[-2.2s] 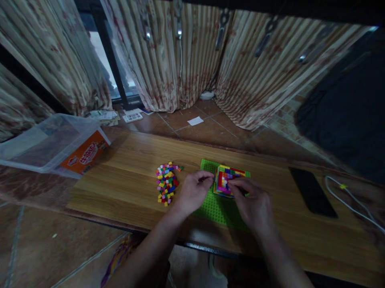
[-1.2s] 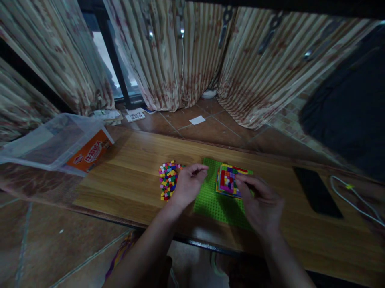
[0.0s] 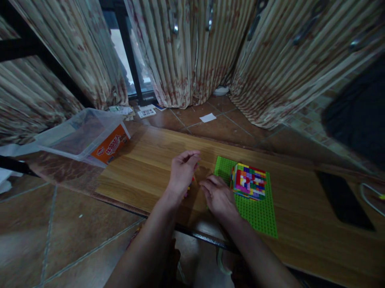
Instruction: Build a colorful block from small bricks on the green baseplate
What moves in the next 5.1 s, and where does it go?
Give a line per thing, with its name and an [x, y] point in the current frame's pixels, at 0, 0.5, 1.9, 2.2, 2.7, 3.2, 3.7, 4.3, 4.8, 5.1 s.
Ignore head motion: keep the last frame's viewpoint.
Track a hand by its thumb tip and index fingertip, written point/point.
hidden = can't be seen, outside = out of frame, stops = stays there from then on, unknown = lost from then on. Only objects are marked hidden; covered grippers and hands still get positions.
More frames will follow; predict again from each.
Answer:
small yellow brick: hidden hidden hidden hidden hidden [182, 198] [182, 198] [189, 192] [194, 187] [206, 183]
left hand: [200, 156]/[202, 154] [206, 158]/[207, 156] [232, 178]/[237, 178] [235, 181]/[239, 181] [227, 174]/[231, 173] [195, 151]/[195, 150] [196, 153]/[196, 151] [194, 154]/[196, 152] [197, 153]/[197, 152] [201, 155]/[201, 154]
right hand: [203, 186]/[197, 187] [213, 189]/[208, 192] [252, 177]/[252, 179] [250, 178]/[253, 179] [275, 172]/[279, 175] [218, 197]/[215, 199] [187, 203]/[183, 200] [191, 193]/[189, 194] [198, 189]/[193, 191] [211, 184]/[203, 183]

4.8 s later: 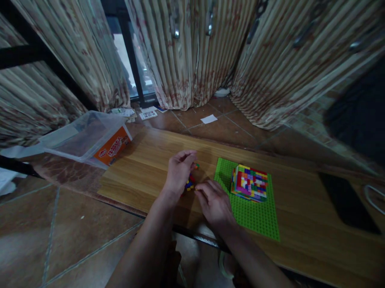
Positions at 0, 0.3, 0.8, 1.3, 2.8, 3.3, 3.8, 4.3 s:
small yellow brick: [195, 189] [208, 184] [216, 183] [270, 178] [252, 184] hidden hidden hidden
left hand: [198, 155]/[198, 153] [202, 157]/[202, 155] [202, 157]/[202, 155] [213, 164]/[214, 162] [228, 176]/[232, 176] [222, 170]/[225, 170] [209, 159]/[209, 158] [183, 150]/[184, 147]
right hand: [199, 191]/[194, 192] [213, 186]/[205, 185] [219, 185]/[212, 181] [269, 181]/[268, 178] [255, 185]/[250, 187] [275, 180]/[272, 179] [207, 213]/[196, 213] [209, 195]/[203, 189]

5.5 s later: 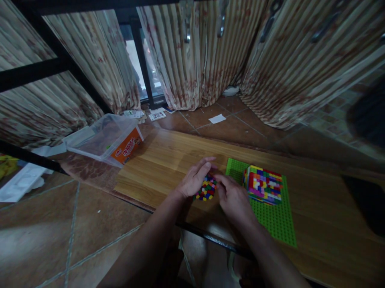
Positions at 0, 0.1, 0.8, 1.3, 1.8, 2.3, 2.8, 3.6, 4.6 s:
small purple brick: hidden hidden [209, 178] [216, 181] [282, 180] [268, 183] [277, 183] [268, 182] hidden
left hand: [209, 163]/[217, 160] [206, 159]/[215, 157] [199, 150]/[205, 157] [206, 152]/[211, 157] [231, 165]/[234, 164] [249, 178]/[252, 174] [247, 179]/[251, 176] stops
right hand: [220, 184]/[211, 176] [220, 182]/[213, 177] [212, 181]/[210, 181] [221, 180]/[216, 179] [284, 184]/[279, 178] [274, 186]/[268, 183] [279, 185]/[275, 183] [271, 184]/[267, 185] [284, 177]/[288, 172]

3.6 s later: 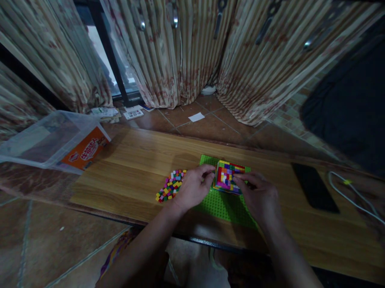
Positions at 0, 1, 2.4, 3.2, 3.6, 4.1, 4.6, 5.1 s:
small blue brick: hidden hidden hidden hidden hidden hidden [180, 181] [236, 172]
left hand: [213, 175]/[217, 171] [214, 176]/[219, 172] [205, 167]/[208, 165] [174, 153]/[176, 149] [169, 153]/[172, 150] [168, 155]/[171, 152] [171, 155]/[174, 152] [188, 161]/[191, 159]
right hand: [235, 178]/[233, 179] [245, 170]/[251, 165] [238, 168]/[236, 169] [228, 178]/[224, 173] [182, 182]/[177, 181] [184, 181]/[182, 181] [181, 181]/[180, 182] [239, 172]/[234, 169]

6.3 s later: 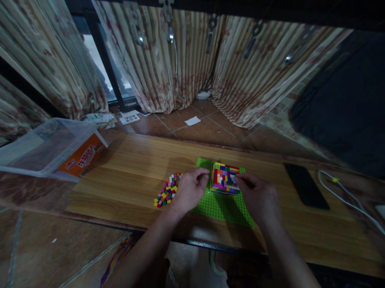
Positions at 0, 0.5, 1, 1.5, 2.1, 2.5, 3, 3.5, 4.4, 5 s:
small red brick: hidden hidden hidden hidden hidden hidden [185, 194] [183, 191] [189, 182] [193, 182]
left hand: [207, 177]/[212, 174] [208, 179]/[214, 176] [208, 179]/[213, 176] [212, 182]/[217, 180] [213, 184]/[219, 180] [198, 171]/[203, 167] [167, 156]/[170, 153] [166, 157]/[169, 154] [186, 173]/[190, 173] [195, 183]/[195, 180]
right hand: [237, 177]/[235, 179] [234, 175]/[233, 178] [238, 173]/[244, 172] [233, 174]/[239, 169] [230, 173]/[231, 171] [257, 169]/[256, 164] [189, 202]/[184, 202] [185, 194]/[181, 192] [191, 185]/[190, 179] [191, 187]/[190, 183]

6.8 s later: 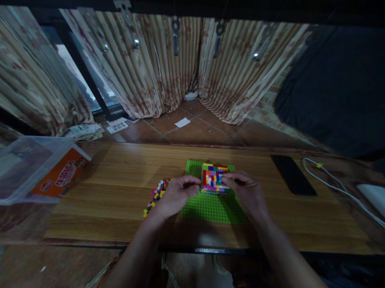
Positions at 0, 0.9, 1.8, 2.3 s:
right hand: [222, 178]/[224, 177] [222, 179]/[225, 177] [224, 175]/[227, 170] [224, 174]/[225, 170]

